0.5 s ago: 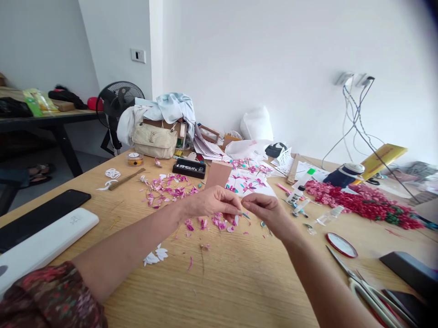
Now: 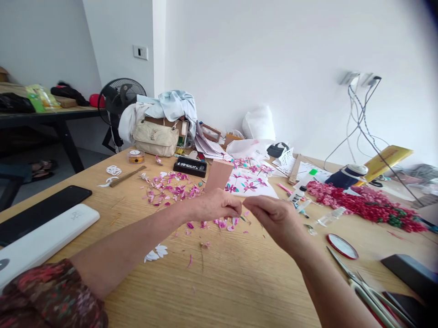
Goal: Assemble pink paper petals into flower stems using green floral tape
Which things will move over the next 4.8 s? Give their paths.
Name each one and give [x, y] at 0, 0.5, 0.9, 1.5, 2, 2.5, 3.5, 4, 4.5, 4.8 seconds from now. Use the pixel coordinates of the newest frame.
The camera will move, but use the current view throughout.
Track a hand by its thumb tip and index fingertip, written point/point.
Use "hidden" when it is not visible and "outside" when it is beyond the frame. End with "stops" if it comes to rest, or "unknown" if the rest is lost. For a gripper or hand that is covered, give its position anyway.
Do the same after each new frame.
thin green flower stem with pale petals: [242, 217] [235, 202] [242, 201] [244, 203] [241, 210] [235, 194] [238, 197] [243, 210] [243, 198] [236, 192]
left hand: [235, 213]/[236, 219] [234, 202]/[233, 208] [242, 202]/[239, 206] [243, 204]/[241, 209] [235, 209]/[237, 216] [233, 195]/[233, 200] [233, 198]/[234, 203] [240, 207]/[240, 214] [242, 199]/[240, 202] [238, 190]/[234, 195]
right hand: [248, 207]/[242, 214] [245, 217]/[238, 222] [244, 207]/[238, 210] [245, 203]/[241, 208] [246, 208]/[240, 214] [244, 212]/[240, 218] [239, 207]/[238, 214] [244, 201]/[245, 205] [248, 199]/[246, 202] [237, 197]/[235, 204]

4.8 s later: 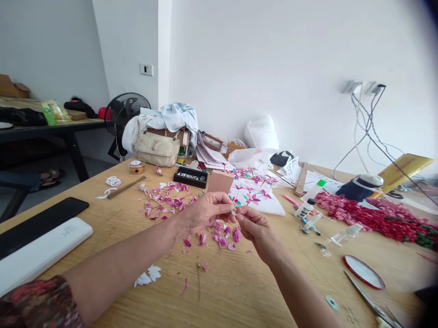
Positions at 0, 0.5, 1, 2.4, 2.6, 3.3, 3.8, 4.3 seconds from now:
left hand: [236, 206]/[232, 211] [227, 201]/[227, 205] [238, 209]/[235, 213] [231, 213]/[238, 214] [234, 214]/[239, 214] [239, 220]/[240, 215] [234, 215]/[236, 215] [234, 218]/[235, 218]

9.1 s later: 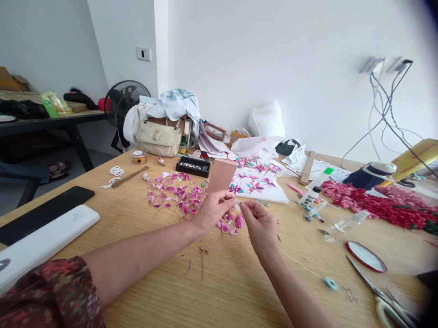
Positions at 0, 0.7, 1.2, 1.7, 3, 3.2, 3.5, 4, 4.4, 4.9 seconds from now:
thin green flower stem with pale petals: [237, 203] [238, 203] [238, 203] [236, 203] [236, 203] [235, 204] [235, 200] [236, 201] [235, 204] [247, 210]
left hand: [239, 200]/[238, 204] [241, 206]/[238, 206] [238, 203]/[239, 205] [236, 203]/[239, 205] [235, 203]/[237, 205] [235, 203]/[237, 206] [233, 200]/[235, 203] [234, 199]/[235, 203] [232, 200]/[236, 205] [246, 211]/[245, 214]
right hand: [239, 204]/[239, 209] [238, 204]/[238, 209] [238, 204]/[239, 210] [238, 204]/[239, 209] [237, 204]/[238, 210] [237, 205]/[238, 210] [236, 205]/[240, 204] [236, 208]/[233, 211] [235, 212]/[230, 212] [255, 205]/[252, 211]

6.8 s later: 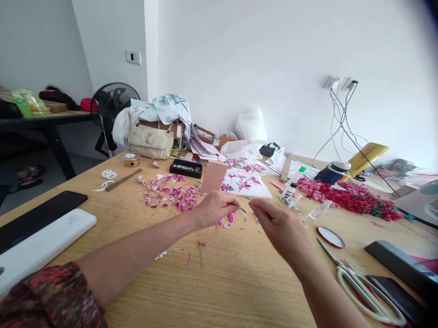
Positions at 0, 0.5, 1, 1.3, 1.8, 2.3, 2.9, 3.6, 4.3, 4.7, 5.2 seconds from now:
thin green flower stem with pale petals: [242, 209] [235, 201] [239, 202] [236, 209] [233, 199] [240, 203] [241, 208] [227, 199] [224, 193] [224, 195] [241, 208]
left hand: [239, 208]/[241, 212] [234, 201]/[235, 205] [239, 202]/[238, 206] [236, 207]/[236, 213] [232, 200]/[233, 204] [240, 203]/[238, 207] [240, 208]/[239, 212] [235, 194]/[229, 197] [228, 190]/[224, 192] [226, 193]/[226, 197] [238, 206]/[239, 210]
right hand: [252, 207]/[247, 209] [237, 220]/[231, 224] [240, 211]/[236, 214] [242, 212]/[238, 216] [233, 218]/[229, 221] [241, 205]/[238, 210] [246, 200]/[245, 206] [233, 206]/[233, 206] [229, 203]/[226, 195] [227, 204]/[223, 209] [243, 196]/[242, 205]

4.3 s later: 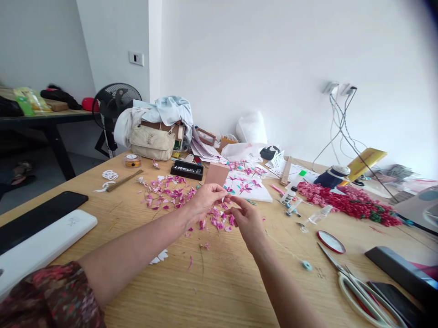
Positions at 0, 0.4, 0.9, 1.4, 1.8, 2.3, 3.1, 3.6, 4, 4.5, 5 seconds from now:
thin green flower stem with pale petals: [227, 197] [227, 199] [244, 212] [232, 200] [239, 211] [234, 203] [236, 212] [235, 202] [245, 211] [242, 214] [237, 205]
left hand: [231, 193]/[227, 196] [229, 197]/[229, 201] [241, 210]/[242, 214] [235, 199]/[234, 202] [237, 209]/[239, 213] [232, 203]/[235, 207] [236, 210]/[239, 216] [234, 203]/[236, 205] [243, 212]/[244, 215] [239, 212]/[241, 217] [235, 205]/[237, 208]
right hand: [231, 206]/[228, 199] [229, 208]/[225, 212] [246, 200]/[245, 209] [233, 210]/[229, 213] [244, 205]/[240, 210] [235, 219]/[231, 224] [242, 219]/[239, 227] [234, 219]/[229, 226] [249, 203]/[246, 211] [252, 210]/[249, 215] [238, 224]/[233, 230]

